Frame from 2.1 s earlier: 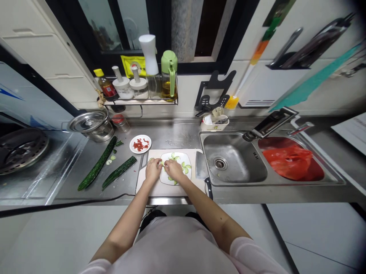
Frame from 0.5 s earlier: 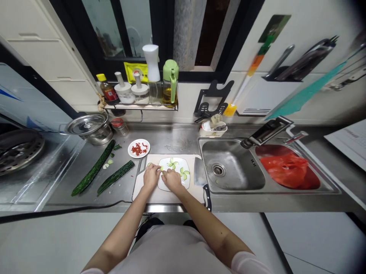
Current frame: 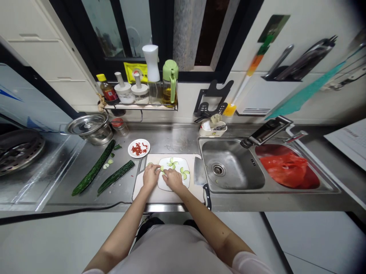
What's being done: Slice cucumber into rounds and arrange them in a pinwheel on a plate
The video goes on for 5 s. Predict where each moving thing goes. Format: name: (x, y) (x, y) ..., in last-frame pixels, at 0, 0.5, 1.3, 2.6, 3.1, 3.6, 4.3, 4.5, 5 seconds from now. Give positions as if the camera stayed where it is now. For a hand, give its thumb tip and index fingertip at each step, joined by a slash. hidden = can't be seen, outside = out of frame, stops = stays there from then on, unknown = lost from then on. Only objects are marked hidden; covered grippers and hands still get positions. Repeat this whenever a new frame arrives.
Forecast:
round cucumber slice: hidden (150, 165) (151, 164) (165, 168) (163, 165) (161, 166) (161, 169) stops
cut cucumber slice: (162, 172) (171, 184) stops
left hand: (159, 169)/(160, 167) (145, 169)/(144, 166) (148, 166)/(149, 164) (165, 164)/(168, 165) (165, 168)/(164, 159) (165, 168)/(163, 161) (159, 172)/(159, 169) stops
right hand: (164, 175)/(164, 172) (177, 173)/(175, 171) (184, 177)/(180, 175) (169, 166)/(167, 167) (168, 168)/(168, 171) (167, 168)/(167, 170) (164, 170)/(164, 170) stops

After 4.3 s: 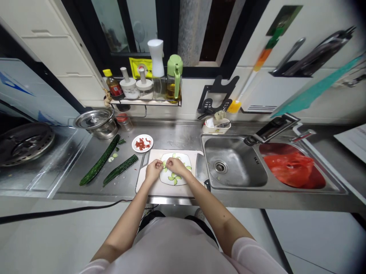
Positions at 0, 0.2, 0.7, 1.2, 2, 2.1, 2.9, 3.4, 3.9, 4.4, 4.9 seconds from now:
left hand: (162, 166)/(162, 164) (161, 166)/(162, 164) (162, 166)/(162, 165) (163, 166)/(162, 165) (163, 166)/(162, 164) (163, 165)/(162, 164) (164, 165)/(161, 165) (163, 164)/(160, 163) (152, 157)/(151, 156) (149, 157)/(148, 156) (155, 170)/(155, 169)
right hand: (167, 165)/(167, 165) (167, 165)/(167, 165) (166, 164)/(167, 164) (166, 164)/(167, 164) (168, 163)/(169, 164) (168, 163)/(169, 164) (169, 163)/(169, 163) (178, 159)/(177, 161) (197, 163)/(196, 163) (192, 174)/(191, 174) (172, 158)/(171, 159)

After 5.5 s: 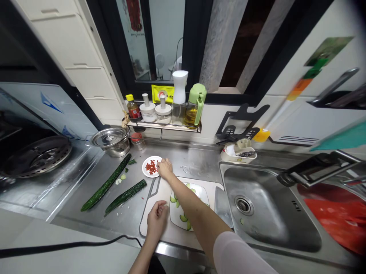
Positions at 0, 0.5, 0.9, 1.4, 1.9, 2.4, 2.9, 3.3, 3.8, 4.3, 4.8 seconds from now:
small red chili piece: hidden hidden (163, 167) (190, 190) (189, 192) (188, 192) (189, 192) (189, 193) hidden hidden hidden
left hand: (167, 205)/(166, 203) (161, 205)/(159, 204) (163, 202)/(162, 200) (178, 192)/(177, 190) (184, 190)/(182, 188) (186, 190)/(184, 188) (186, 191)/(184, 188) (184, 190)/(182, 188) (179, 201)/(178, 199) (167, 201)/(166, 199) (163, 202)/(162, 200)
right hand: (159, 167)/(157, 168) (156, 166)/(155, 167) (164, 166)/(164, 167) (192, 189)/(191, 190) (190, 191)/(190, 193) (190, 192)/(189, 192) (191, 191)/(191, 192) (195, 189)/(194, 190) (177, 176)/(176, 177) (156, 170)/(155, 172) (151, 171)/(152, 172)

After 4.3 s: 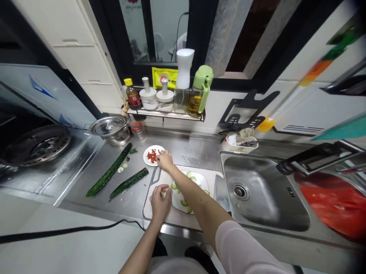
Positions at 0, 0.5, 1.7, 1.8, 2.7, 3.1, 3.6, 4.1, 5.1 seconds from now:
small red chili piece: hidden (153, 158) (184, 193) (186, 194) (205, 195) (202, 194) stops
left hand: (169, 188)/(168, 187) (165, 189)/(164, 188) (184, 193)/(183, 195) (185, 194)/(185, 197) (192, 193)/(192, 193) (196, 191)/(195, 190) (199, 191)/(197, 191) (199, 191)/(197, 190) (188, 192)/(187, 191)
right hand: (157, 160)/(157, 161) (153, 160)/(153, 161) (186, 193)/(183, 193) (187, 195)/(185, 194) (207, 194)/(206, 195) (203, 193)/(202, 193) (202, 194)/(201, 194) (203, 193)/(203, 193) (206, 187)/(204, 187)

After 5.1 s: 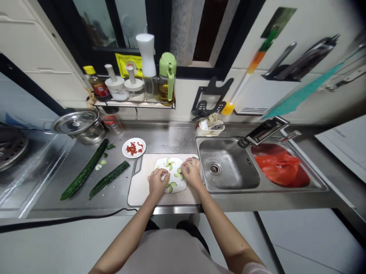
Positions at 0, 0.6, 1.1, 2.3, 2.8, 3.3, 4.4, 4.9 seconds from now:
small red chili piece: hidden hidden hidden (151, 153) (169, 179) (168, 184) stops
left hand: (168, 173)/(167, 173) (153, 180)/(154, 179) (148, 182)/(149, 181) (150, 181)/(150, 180) (158, 182)/(158, 180) (165, 183)/(164, 181) (163, 182)/(163, 181) (151, 184)/(152, 183)
right hand: (183, 166)/(182, 167) (157, 153)/(156, 154) (138, 150)/(138, 152) (152, 151)/(152, 153) (170, 177)/(170, 179) (170, 184)/(170, 185) (173, 178)/(173, 179) (166, 163)/(165, 164)

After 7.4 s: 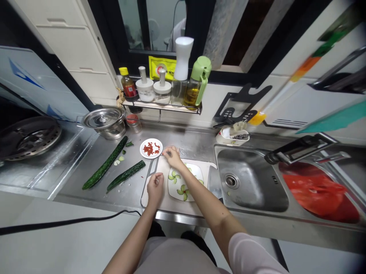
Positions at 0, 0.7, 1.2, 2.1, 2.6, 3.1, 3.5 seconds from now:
small red chili piece: (163, 155) (176, 172) (175, 176) (178, 176) (175, 177) stops
left hand: (162, 175)/(163, 175) (174, 174)/(173, 174) (175, 175)/(174, 176) (170, 175)/(169, 174) stops
right hand: (164, 152)/(163, 154) (177, 172)/(177, 172) (177, 174)/(176, 176) (179, 175)/(178, 177) (176, 177)/(176, 178) stops

